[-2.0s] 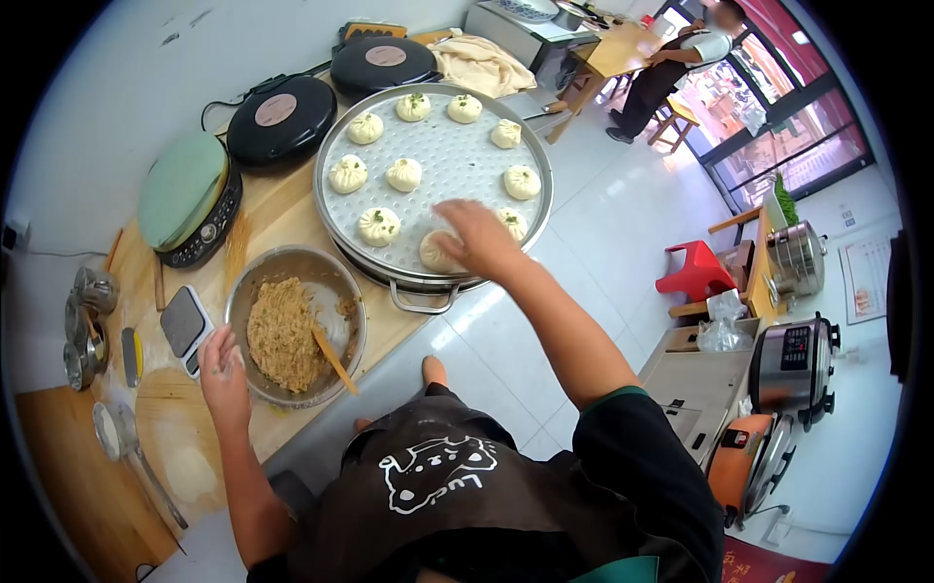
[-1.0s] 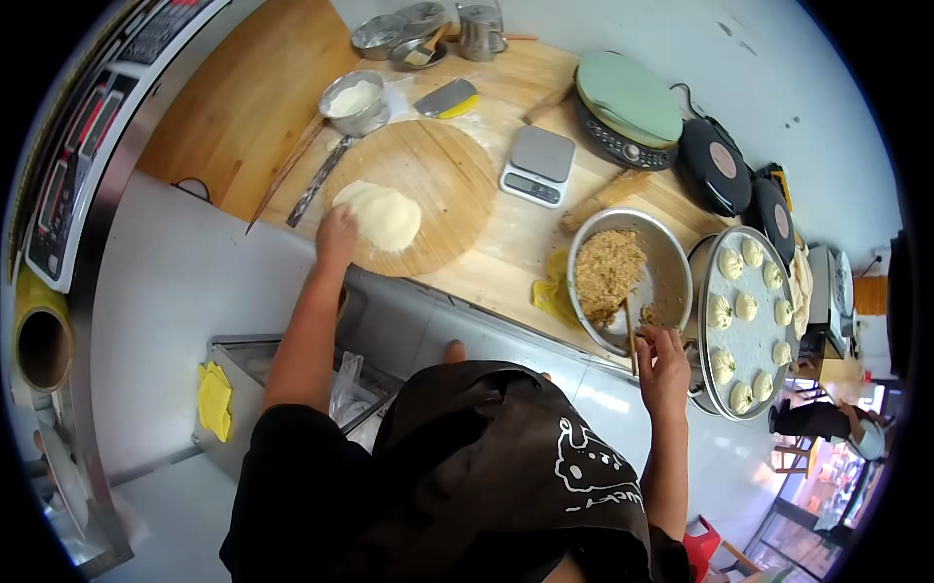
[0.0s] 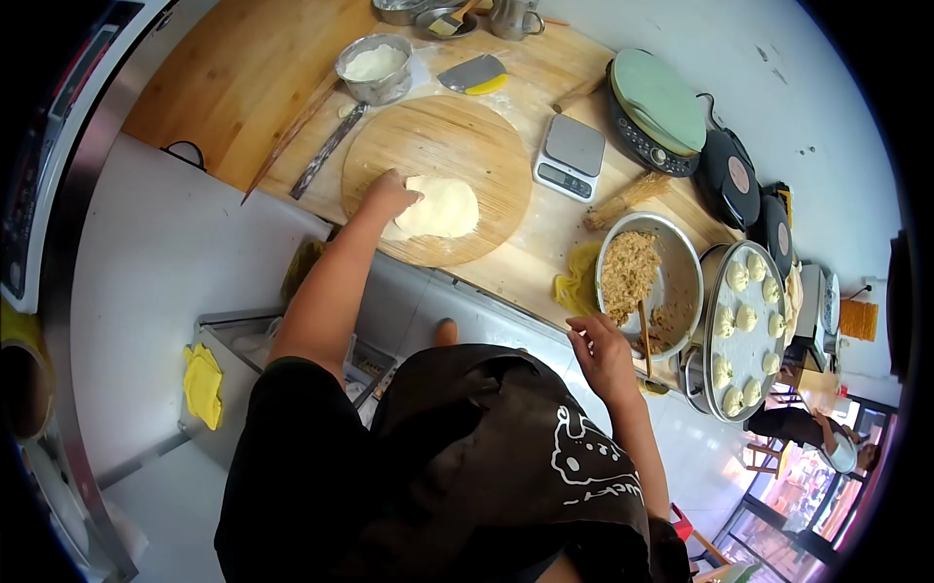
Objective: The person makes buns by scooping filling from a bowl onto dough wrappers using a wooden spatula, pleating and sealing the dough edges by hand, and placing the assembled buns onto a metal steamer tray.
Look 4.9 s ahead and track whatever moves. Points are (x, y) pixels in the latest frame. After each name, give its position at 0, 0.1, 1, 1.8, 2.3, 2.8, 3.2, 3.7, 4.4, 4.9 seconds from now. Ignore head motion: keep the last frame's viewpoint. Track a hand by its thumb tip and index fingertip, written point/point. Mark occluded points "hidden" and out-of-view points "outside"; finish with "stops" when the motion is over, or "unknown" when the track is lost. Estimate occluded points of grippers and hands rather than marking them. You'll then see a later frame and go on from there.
wooden spatula: (644, 332) (644, 332) (637, 308) (626, 309) (616, 305) (607, 307) (684, 296) (656, 303) (620, 326) (633, 320)
dough wrapper / bun: (429, 204) (434, 203) (535, 230) (573, 313) (576, 315) (582, 314) (584, 321) (595, 347) (599, 350) (588, 339)
left hand: (417, 195)/(404, 187) (432, 196)/(421, 184) (525, 214)/(540, 208) (567, 293)/(582, 293) (573, 296)/(583, 293) (581, 296)/(592, 292) (586, 303)/(593, 301) (598, 331)/(603, 333) (601, 333)/(608, 337) (591, 320)/(599, 322)
right hand: (573, 336)/(575, 325) (564, 325)/(564, 315) (637, 304)/(647, 299) (663, 337)/(663, 331) (651, 334)/(647, 324) (634, 327)/(628, 320) (703, 322)/(702, 320) (674, 326)/(680, 323) (650, 339)/(646, 339) (662, 339)/(655, 338)

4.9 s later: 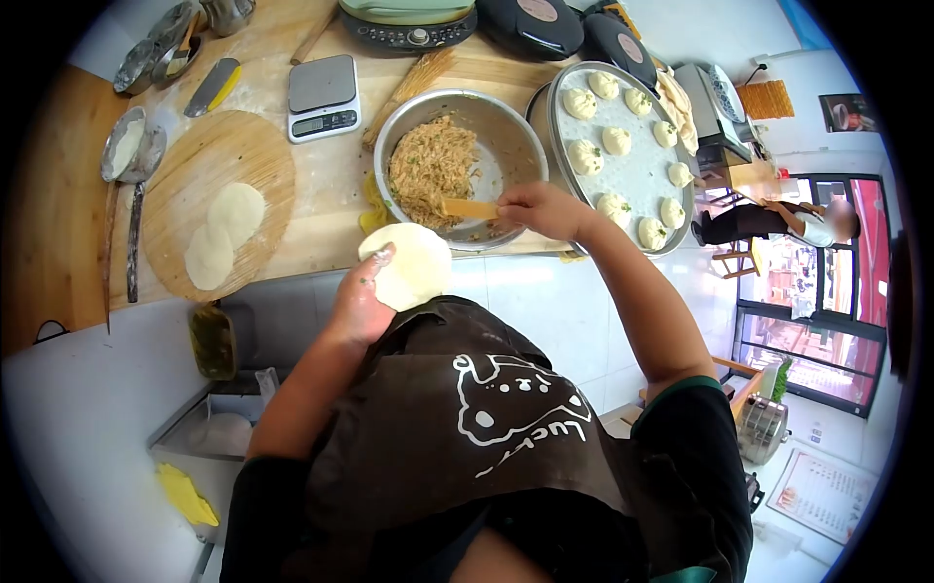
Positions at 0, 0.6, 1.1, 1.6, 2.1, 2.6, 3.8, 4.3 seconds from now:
wooden spatula: (474, 210) (448, 216) (446, 213) (445, 199) (452, 202) (439, 180) (469, 180) (457, 206)
dough wrapper / bun: (406, 265) (388, 235) (387, 234) (371, 224) (354, 209) (421, 179) (319, 121) (325, 87)
left hand: (388, 247)/(410, 241) (370, 218)/(383, 209) (368, 217)/(385, 206) (352, 208)/(369, 197) (326, 195)/(351, 178) (394, 158)/(419, 144) (298, 93)/(320, 87) (272, 56)/(282, 65)
right hand: (500, 215)/(495, 218) (471, 216)/(468, 217) (465, 217)/(461, 214) (458, 208)/(459, 209) (469, 209)/(465, 227) (478, 230)/(457, 190) (502, 209)/(490, 207) (472, 239)/(466, 230)

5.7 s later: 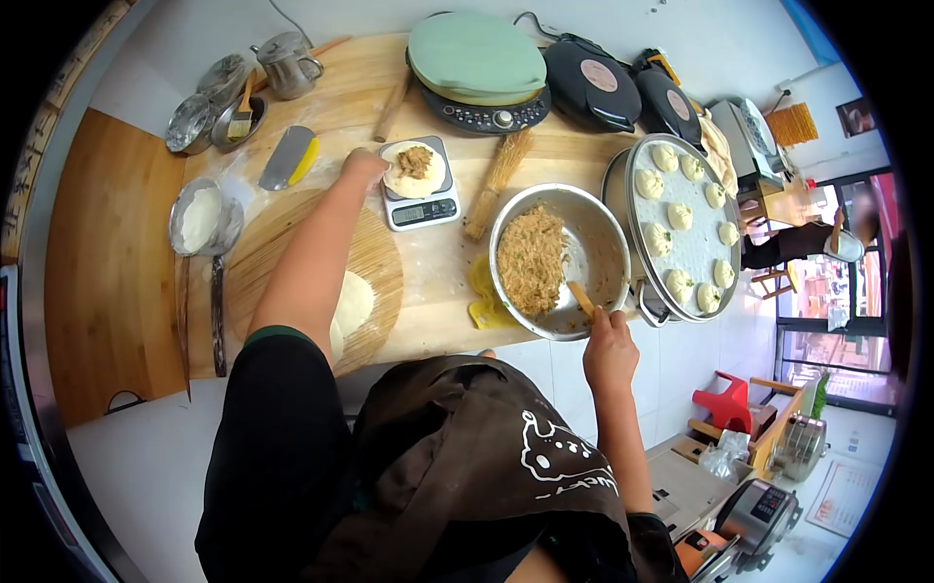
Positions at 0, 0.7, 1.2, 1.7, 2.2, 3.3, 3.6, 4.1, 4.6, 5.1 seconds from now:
wooden spatula: (584, 302) (448, 178) (460, 143) (583, 281) (596, 345) stops
dough wrapper / bun: (413, 168) (419, 171) (455, 109) (533, 213) (573, 298) (599, 321) (600, 323) (598, 323) (598, 323) (617, 326)
left hand: (390, 165)/(381, 170) (399, 160)/(390, 150) (400, 101)/(428, 90) (502, 185)/(531, 182) (587, 278)/(594, 272) (621, 314)/(622, 301) (626, 312)/(627, 306) (623, 316)/(622, 310) (618, 320)/(621, 289) (647, 306)/(641, 300)
right hand: (602, 330)/(599, 309) (465, 205)/(458, 193) (490, 199)/(483, 167) (594, 315)/(592, 297) (615, 291)/(606, 287) (633, 320)/(636, 315) (640, 325)/(644, 311) (640, 325)/(645, 317) (636, 328)/(638, 319) (656, 319)/(655, 313)

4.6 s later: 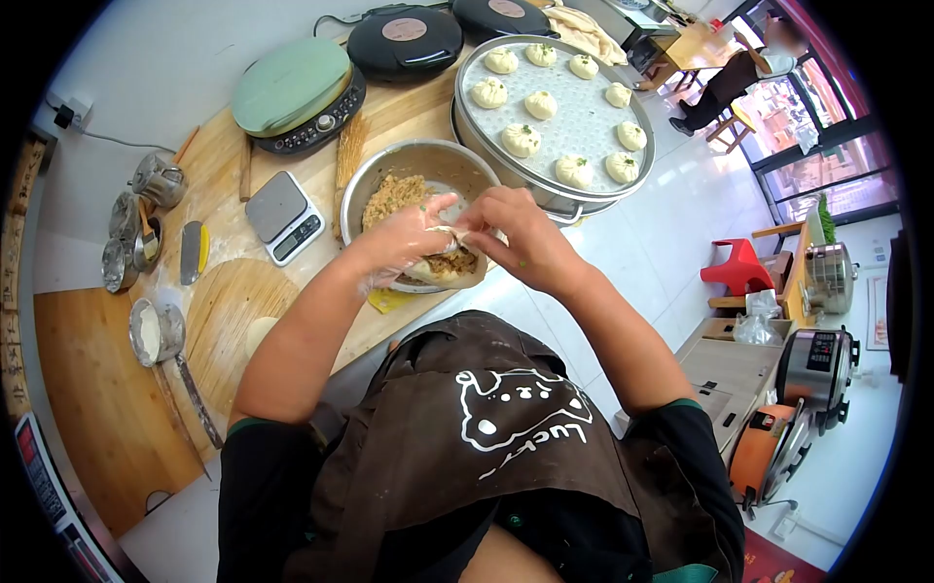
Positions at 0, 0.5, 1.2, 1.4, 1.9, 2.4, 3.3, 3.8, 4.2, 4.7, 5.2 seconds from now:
dough wrapper / bun: (450, 255) (469, 247) (466, 257) (460, 258) (464, 229) (457, 250) (456, 252) (452, 257) (453, 226) (469, 239) (472, 247)
left hand: (452, 241)/(461, 208) (453, 212)/(478, 207) (475, 246)/(482, 219) (468, 250)/(478, 222) (461, 202)/(476, 188) (471, 225)/(480, 214) (478, 226)/(492, 216) (471, 239)/(483, 222) (448, 191)/(481, 185) (472, 215)/(486, 208) (483, 229)/(496, 226)
right hand: (475, 239)/(468, 229) (492, 218)/(495, 212) (493, 232)/(490, 218) (490, 240)/(488, 225) (497, 210)/(505, 200) (497, 234)/(498, 215) (496, 239)/(499, 224) (496, 251)/(495, 238) (498, 226)/(504, 215) (497, 238)/(499, 219) (500, 245)/(503, 233)

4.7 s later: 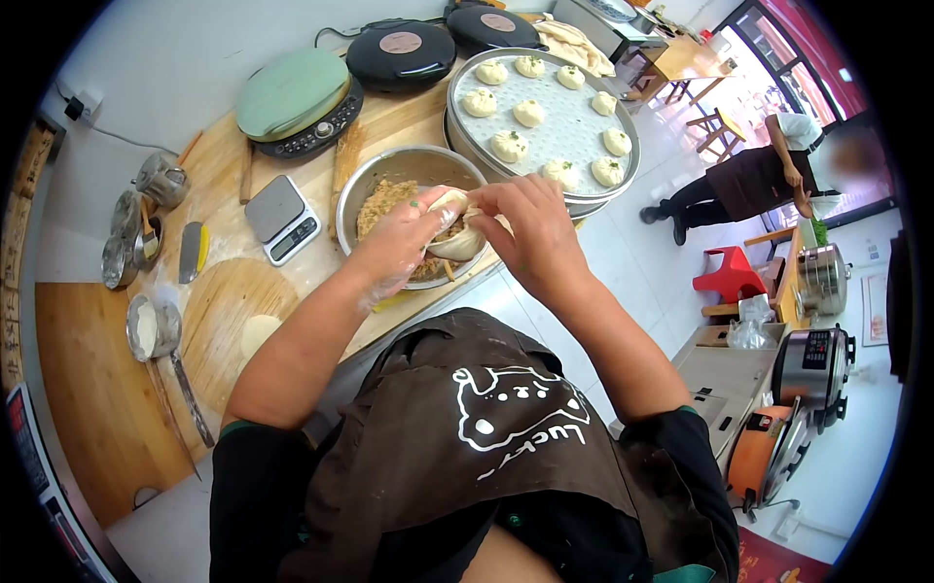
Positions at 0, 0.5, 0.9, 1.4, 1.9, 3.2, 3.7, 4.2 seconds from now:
dough wrapper / bun: (455, 226) (458, 233) (457, 214) (461, 225) (465, 220) (485, 199) (503, 215) (505, 220)
left hand: (458, 203)/(472, 199) (468, 216)/(482, 215) (447, 189)/(475, 182) (460, 205)/(481, 203) (463, 199)/(484, 199) (456, 165)/(500, 166) (485, 174)/(522, 186) (492, 180)/(527, 193)
right hand: (482, 224)/(483, 205) (484, 231)/(487, 217) (491, 217)/(496, 206) (487, 225)/(489, 212) (492, 217)/(502, 210) (516, 204)/(523, 195) (532, 218)/(541, 206) (533, 224)/(543, 210)

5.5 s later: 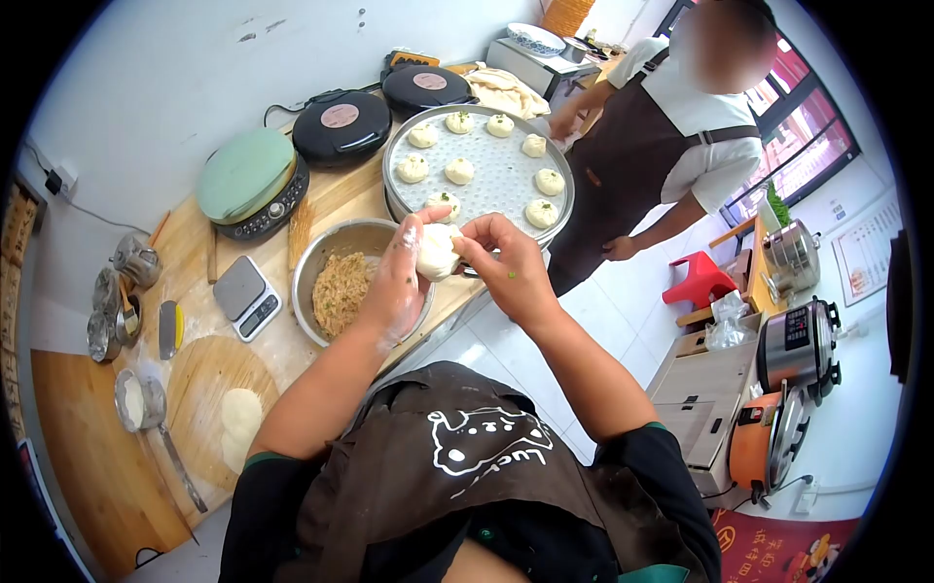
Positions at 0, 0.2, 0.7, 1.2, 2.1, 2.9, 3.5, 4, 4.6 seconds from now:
dough wrapper / bun: (436, 251) (433, 256) (437, 261) (436, 264) (440, 272) (441, 276) (421, 288) (493, 164) (481, 162)
left hand: (403, 216)/(448, 215) (405, 217)/(445, 227) (413, 220)/(453, 235) (414, 222)/(450, 239) (426, 232)/(456, 250) (432, 228)/(461, 257) (398, 245)/(440, 262) (407, 256)/(450, 277) (390, 240)/(429, 249)
right hand: (455, 246)/(461, 244) (461, 259)/(463, 246) (460, 260)/(466, 251) (457, 267)/(459, 260) (465, 273)/(469, 262) (461, 278)/(462, 264) (423, 318)/(426, 241) (484, 167)/(496, 150) (473, 118)/(464, 104)

